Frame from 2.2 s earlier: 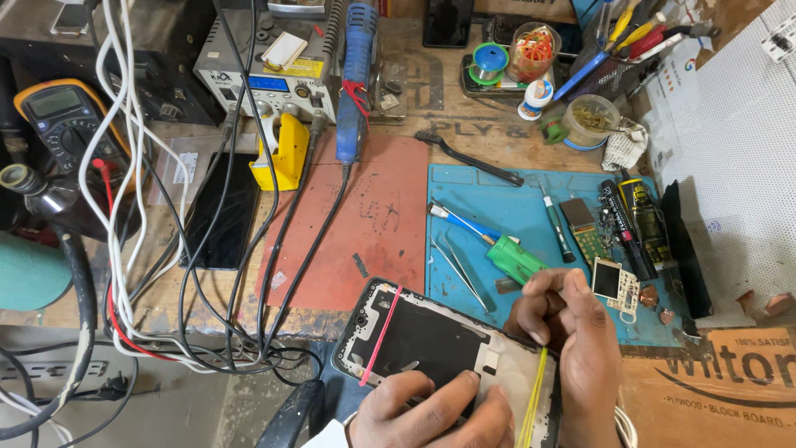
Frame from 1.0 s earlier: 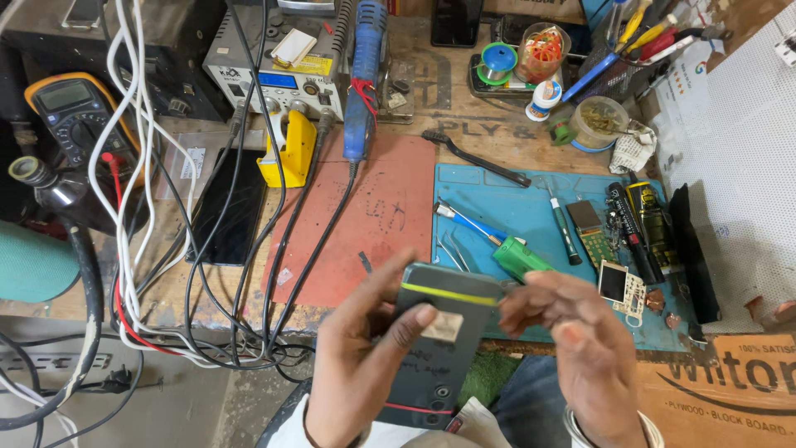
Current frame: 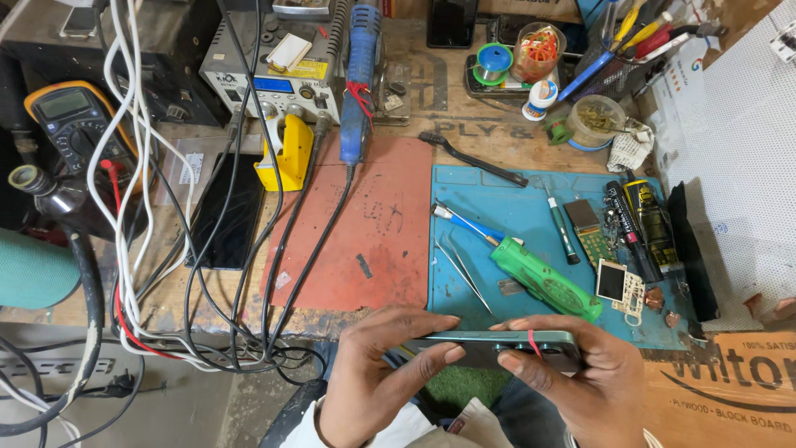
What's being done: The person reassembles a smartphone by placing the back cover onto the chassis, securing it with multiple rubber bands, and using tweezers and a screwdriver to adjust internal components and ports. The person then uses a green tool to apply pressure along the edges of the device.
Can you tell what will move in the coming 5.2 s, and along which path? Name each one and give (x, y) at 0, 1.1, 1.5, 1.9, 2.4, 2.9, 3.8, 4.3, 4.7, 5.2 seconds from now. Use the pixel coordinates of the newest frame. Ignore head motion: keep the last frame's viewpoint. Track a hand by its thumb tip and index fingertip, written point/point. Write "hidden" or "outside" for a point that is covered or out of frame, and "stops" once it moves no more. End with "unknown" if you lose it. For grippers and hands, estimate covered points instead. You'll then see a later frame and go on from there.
teal smartphone: (491, 348) (395, 271) (394, 267) (392, 270) (392, 270) (390, 268) (389, 271) (402, 291) (478, 331) (450, 288)
yellow rubber band: hidden (397, 331) (396, 326) (393, 329) (392, 327) (389, 323) (392, 330) (473, 311) (521, 275) (481, 231)
left hand: (452, 358)/(447, 325) (363, 254)/(378, 257) (361, 250)/(376, 257) (362, 252)/(376, 257) (361, 249)/(377, 256) (358, 248)/(373, 257) (356, 254)/(373, 257) (373, 290)/(372, 258) (438, 345)/(450, 337) (417, 315)/(422, 308)
right hand: (515, 359)/(522, 325) (545, 36)/(543, 25) (524, 37)/(519, 30) (548, 15)/(541, 10) (521, 30)/(528, 15) (524, 22)/(525, 16) (505, 78)/(495, 71) (456, 320)/(451, 296) (529, 296)/(521, 288) (583, 304)/(579, 276)

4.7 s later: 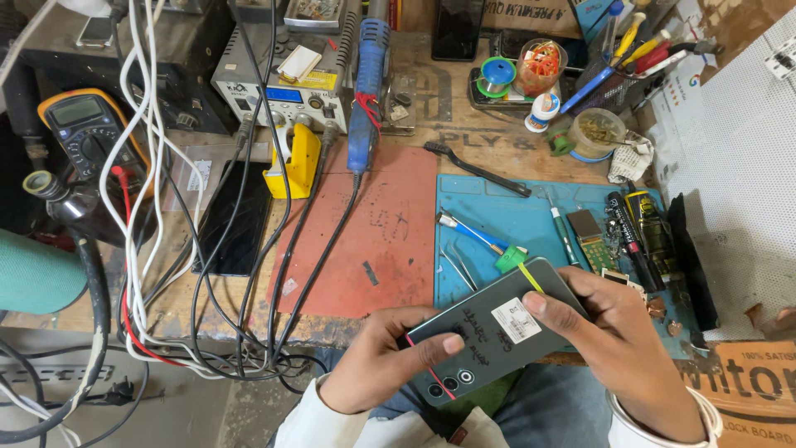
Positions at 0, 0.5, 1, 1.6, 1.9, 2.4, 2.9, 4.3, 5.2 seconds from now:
teal smartphone: (489, 333) (461, 292) (507, 406) (390, 290) (399, 282) (414, 268) (505, 376) (375, 256) (406, 259)
yellow rubber band: (531, 279) (492, 236) (567, 391) (389, 229) (395, 219) (406, 202) (570, 357) (314, 248) (383, 296)
green rubber band: hidden (580, 302) (514, 363) (542, 283) (534, 352) (517, 282) (505, 347) (393, 258) (396, 277)
left hand: (451, 347)/(461, 339) (430, 318)/(433, 310) (454, 433)/(452, 410) (378, 321)/(374, 297) (446, 413)/(457, 398) (403, 314)/(400, 286) (468, 397)/(468, 368) (350, 267)/(322, 231) (362, 268)/(356, 248)
right hand: (538, 299)/(529, 292) (592, 306)/(587, 279) (528, 431)/(492, 327) (732, 283)/(721, 232) (532, 424)/(477, 287) (711, 275)/(735, 266) (514, 395)/(483, 312) (425, 266)/(422, 244) (430, 264)/(471, 214)

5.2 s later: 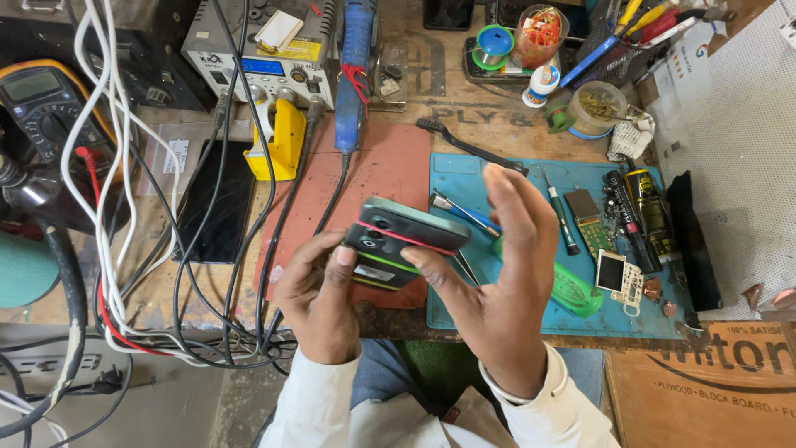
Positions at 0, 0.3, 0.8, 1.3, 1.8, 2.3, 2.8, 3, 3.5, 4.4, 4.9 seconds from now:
teal smartphone: (398, 244) (384, 232) (383, 227) (377, 232) (361, 245) (360, 239) (356, 248) (350, 251) (359, 249) (388, 245) (397, 242)
yellow rubber band: (374, 283) (381, 266) (381, 263) (397, 297) (366, 313) (372, 305) (373, 314) (373, 312) (372, 297) (388, 246) (396, 239)
green rubber band: (388, 263) (385, 245) (383, 241) (385, 240) (364, 243) (365, 243) (355, 258) (353, 254) (356, 238) hidden hidden
curved metal tweezers: (466, 268) (466, 268) (466, 268) (466, 268) (466, 268) (466, 268) (466, 268) (466, 268) (466, 268) (466, 268) (486, 246)
left hand: (352, 253)/(345, 233) (344, 250)/(339, 234) (343, 250)/(339, 238) (346, 250)/(339, 219) (319, 244)/(327, 214) (320, 249)/(344, 224) (321, 247)/(347, 222) (312, 238)/(334, 218) (308, 236)/(340, 215) (380, 261)/(373, 241) (395, 253)/(382, 233)
right hand: (423, 251)/(466, 197) (428, 240)/(427, 219) (425, 239)/(420, 222) (419, 255)/(411, 234) (393, 264)/(405, 240) (392, 254)/(403, 233) (393, 251)/(399, 228) (398, 264)/(396, 238) (419, 284)/(406, 255) (457, 251)/(473, 222) (495, 247)/(484, 232)

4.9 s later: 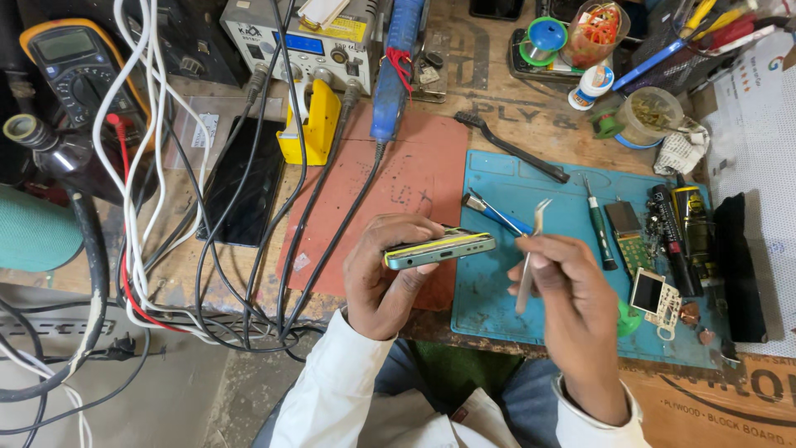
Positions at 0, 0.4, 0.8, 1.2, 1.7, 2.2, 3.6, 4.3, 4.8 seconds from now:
curved metal tweezers: (530, 259) (634, 308) (568, 309) (622, 326) (602, 313) (608, 307) (574, 340) (586, 308) (558, 325)
left hand: (435, 259)/(422, 237) (436, 258)/(426, 238) (420, 258)/(417, 233) (421, 258)/(417, 238) (428, 267)/(420, 242) (424, 264)/(419, 241) stops
right hand: (537, 260)/(526, 242) (626, 300)/(618, 277) (514, 278)/(538, 231) (540, 284)/(542, 241) (512, 284)/(543, 264) (497, 284)/(520, 266) (484, 281)/(514, 278) (503, 278)/(521, 277) (494, 278)/(509, 285)

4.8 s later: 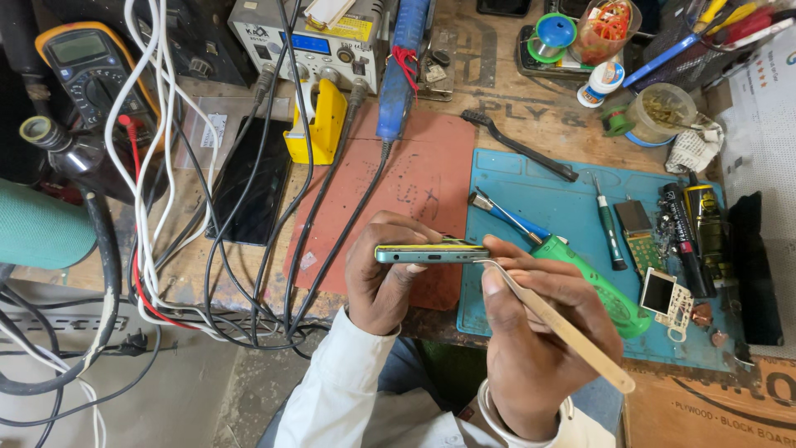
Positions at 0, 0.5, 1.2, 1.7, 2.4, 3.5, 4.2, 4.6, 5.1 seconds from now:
teal smartphone: (430, 253) (434, 255) (440, 262) stops
yellow rubber band: (430, 248) (433, 250) (440, 257) stops
curved metal tweezers: (553, 321) (569, 329) (576, 344) (572, 318) (578, 311) (526, 357) (580, 326) (571, 344) (575, 296)
right hand: (496, 276)/(512, 283) (507, 287)/(528, 285) (496, 287)/(524, 280) (504, 282)/(523, 286) (509, 281)/(525, 284) (471, 301)/(501, 290) (503, 300)/(531, 286) (486, 297)/(512, 283) (510, 279)/(532, 269)

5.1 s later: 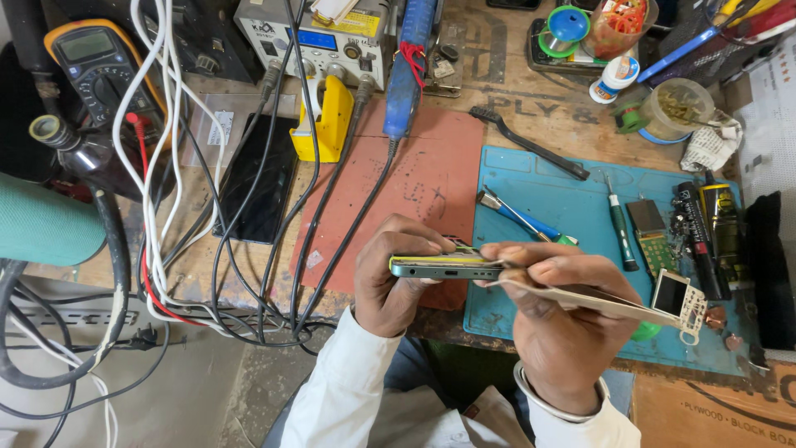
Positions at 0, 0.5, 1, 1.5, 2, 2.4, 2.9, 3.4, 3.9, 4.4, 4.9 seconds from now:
curved metal tweezers: (585, 300) (647, 315) (572, 341) (651, 309) (606, 328) (613, 333) (614, 347) (585, 290) (590, 307) (613, 296) (600, 293)
right hand: (518, 281)/(541, 272) (586, 298)/(587, 286) (525, 320)/(534, 300) (598, 285)/(619, 263) (536, 304)/(559, 284) (535, 303)/(556, 286) (526, 299)/(545, 284) (543, 292)/(552, 279) (537, 298)/(557, 282) (541, 287)/(557, 264) (521, 282)/(536, 266)

